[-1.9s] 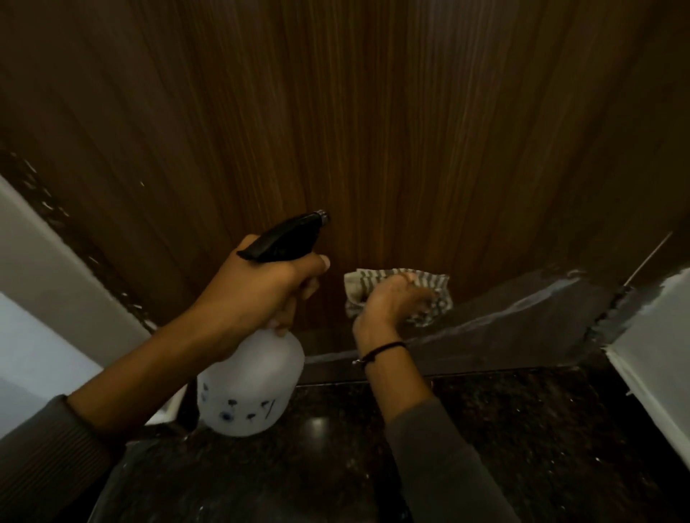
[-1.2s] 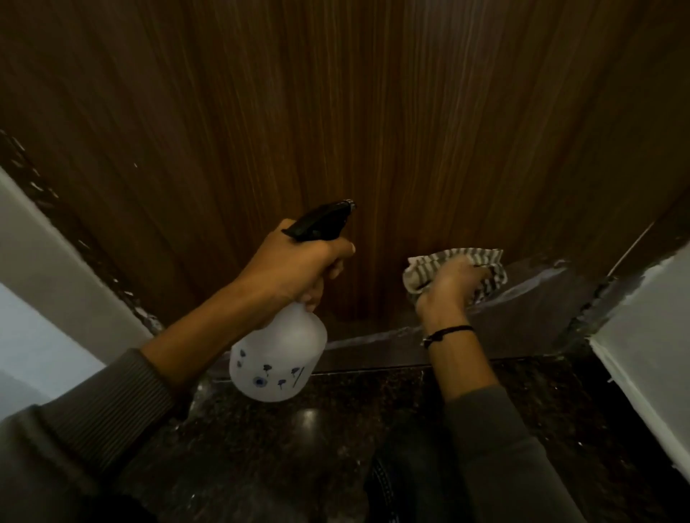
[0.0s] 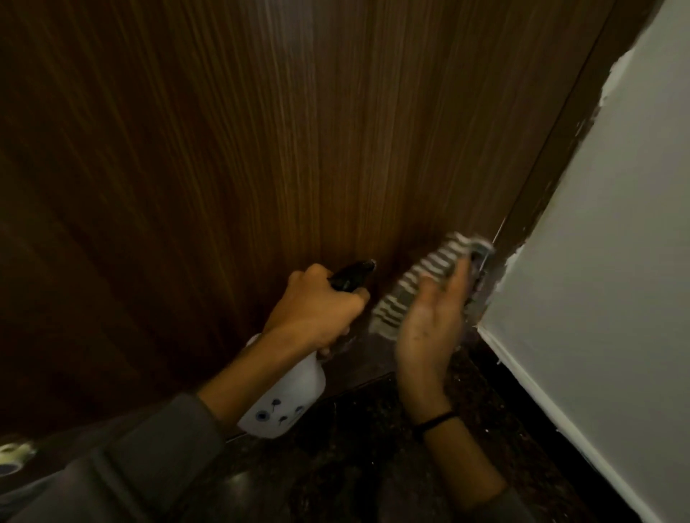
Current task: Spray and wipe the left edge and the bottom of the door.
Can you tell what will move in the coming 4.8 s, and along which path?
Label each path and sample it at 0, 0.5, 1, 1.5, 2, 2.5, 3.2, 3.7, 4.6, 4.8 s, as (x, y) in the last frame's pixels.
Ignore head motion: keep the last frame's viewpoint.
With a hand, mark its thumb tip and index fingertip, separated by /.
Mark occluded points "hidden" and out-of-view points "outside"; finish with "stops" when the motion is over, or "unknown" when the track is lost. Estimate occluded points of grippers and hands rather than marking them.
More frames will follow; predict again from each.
white spray bottle with black nozzle: (293, 377) (277, 356) (276, 353) (276, 353) (274, 344) (300, 297) (383, 323) (423, 327) (411, 305) (410, 302)
striped cleaning cloth: (427, 280) (448, 266) (425, 309) (388, 306) (379, 284) (353, 294) (442, 310) (523, 330) (459, 325) (464, 322)
left hand: (363, 289)/(351, 300) (333, 261)/(328, 284) (331, 256)/(327, 284) (332, 260)/(326, 287) (335, 250)/(330, 276) (376, 200)/(364, 229) (460, 268)/(450, 284) (491, 277)/(478, 274) (473, 248)/(464, 256) (473, 245)/(463, 256)
right hand: (435, 271)/(469, 247) (448, 258)/(481, 251) (441, 282)/(444, 292) (382, 301)/(418, 296) (374, 278)/(412, 274) (347, 337)/(329, 300) (431, 319)/(460, 291) (531, 318)/(555, 298) (462, 327)/(464, 316) (466, 319)/(469, 308)

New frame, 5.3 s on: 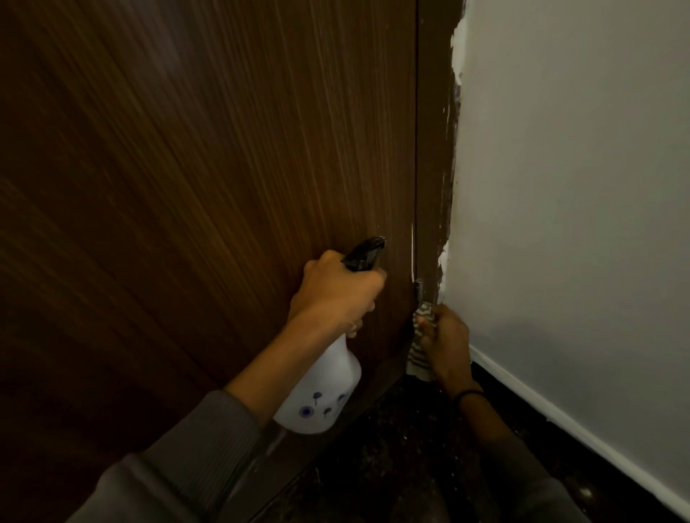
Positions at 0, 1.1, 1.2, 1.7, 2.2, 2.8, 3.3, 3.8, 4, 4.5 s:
white spray bottle with black nozzle: (326, 364) (328, 365) (330, 364) (322, 372) (327, 370) (329, 371) (322, 372) (316, 411) (312, 436) (305, 442)
striped cleaning cloth: (422, 340) (430, 334) (426, 305) (418, 306) (425, 330) (429, 273) (424, 286) (408, 359) (394, 386) (443, 360)
left hand: (380, 271)/(375, 291) (379, 275)/(373, 291) (382, 275)/(374, 289) (378, 277)/(372, 295) (379, 276)/(371, 293) (380, 276)/(373, 291) (378, 280)/(372, 298) (383, 330)/(377, 350) (377, 357)/(372, 375) (372, 371)/(347, 357)
right hand: (426, 326)/(423, 317) (449, 321)/(447, 317) (444, 287)/(446, 278) (414, 310)/(429, 295) (442, 322)/(440, 306) (447, 265)/(454, 244) (431, 298)/(437, 272) (413, 346)/(415, 337) (398, 356)/(390, 372) (452, 348)/(446, 341)

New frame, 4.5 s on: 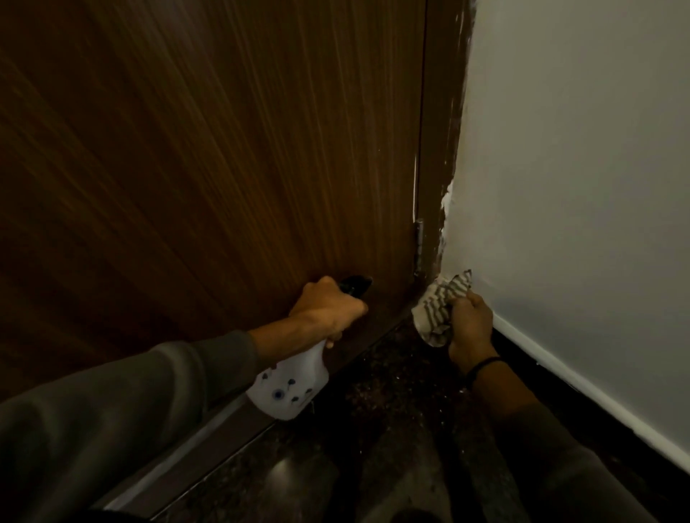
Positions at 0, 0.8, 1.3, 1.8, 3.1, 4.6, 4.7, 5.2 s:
white spray bottle with black nozzle: (300, 367) (305, 357) (291, 364) (253, 379) (160, 498) outside outside outside
striped cleaning cloth: (440, 306) (411, 309) (374, 328) (370, 311) (326, 352) (286, 401) (248, 423) (202, 371)
left hand: (367, 305)/(344, 293) (365, 292)/(352, 299) (354, 298)/(343, 307) (320, 299)/(305, 316) (244, 379)/(232, 377) (105, 452)/(76, 500) (90, 457)/(60, 508) (45, 469)/(18, 515)
right hand: (450, 295)/(444, 289) (415, 294)/(435, 275) (387, 311)/(396, 302) (362, 312)/(383, 288) (336, 351)/(326, 343) (306, 383)/(294, 388) (274, 411)/(259, 411) (206, 373)/(199, 357)

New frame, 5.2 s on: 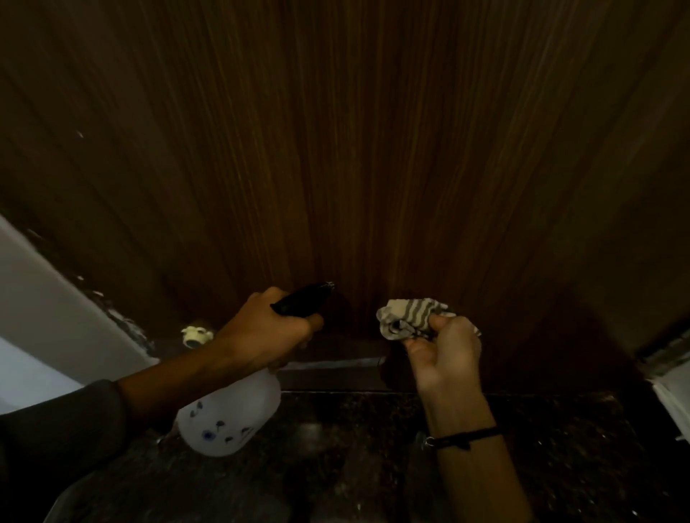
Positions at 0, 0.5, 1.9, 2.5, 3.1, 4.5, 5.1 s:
white spray bottle with black nozzle: (237, 394) (258, 395) (369, 380) (379, 359) (224, 431) (247, 507) (251, 500)
striped cleaning cloth: (418, 319) (354, 382) (535, 386) (550, 343) (389, 307) (356, 379) (347, 371)
left hand: (320, 318)/(306, 337) (336, 326)/(321, 345) (462, 318)/(438, 338) (461, 292)/(444, 319) (296, 332)/(286, 359) (259, 413)/(251, 419) (259, 401)/(258, 420)
right hand: (424, 323)/(418, 307) (367, 385)/(357, 374) (537, 386)/(550, 379) (559, 335)/(584, 323) (386, 344)/(388, 303) (382, 407)/(366, 393) (372, 393)/(345, 376)

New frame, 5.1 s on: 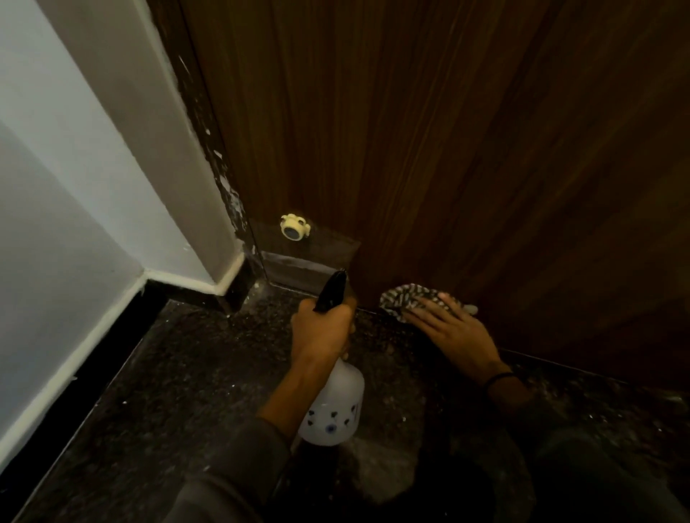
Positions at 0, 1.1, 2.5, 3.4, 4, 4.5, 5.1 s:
white spray bottle with black nozzle: (335, 383) (293, 383) (219, 387) (248, 373) (222, 393) (288, 374) (261, 376)
striped cleaning cloth: (418, 302) (338, 285) (253, 245) (306, 283) (275, 274) (388, 306) (251, 228)
left hand: (351, 302)/(351, 318) (299, 303)/(297, 311) (210, 303)/(217, 315) (237, 291)/(243, 302) (212, 303)/(220, 313) (286, 293)/(288, 302) (251, 292)/(258, 306)
right hand: (441, 327)/(415, 306) (354, 320)/(333, 296) (275, 278)/(248, 252) (318, 304)/(303, 289) (287, 299)/(272, 279) (410, 333)/(408, 323) (272, 262)/(249, 238)

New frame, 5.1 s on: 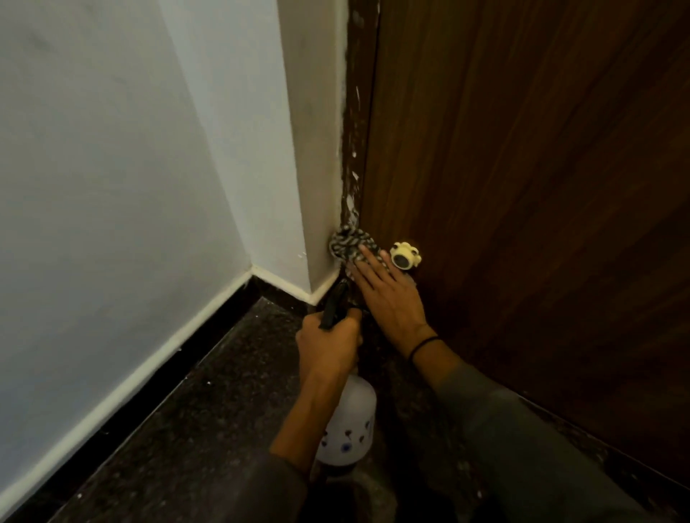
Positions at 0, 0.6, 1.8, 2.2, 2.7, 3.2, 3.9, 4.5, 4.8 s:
white spray bottle with black nozzle: (350, 399) (324, 401) (353, 393) (359, 387) (367, 389) (353, 376) (353, 376) (360, 376) (374, 382)
striped cleaning cloth: (357, 248) (353, 224) (443, 203) (390, 254) (386, 249) (356, 248) (382, 284) (412, 183) (409, 267)
left hand: (354, 311)/(360, 327) (327, 308)/(330, 327) (368, 303)/(364, 314) (367, 301)/(371, 315) (375, 303)/(377, 319) (349, 292)/(354, 311) (354, 292)/(358, 306) (358, 291)/(361, 308) (374, 299)/(375, 310)
right hand: (370, 285)/(353, 257) (354, 266)/(343, 231) (464, 258)/(441, 210) (395, 285)/(389, 281) (402, 277)/(381, 259) (348, 286)/(341, 251) (383, 311)/(373, 292) (421, 236)/(407, 192) (448, 304)/(412, 279)

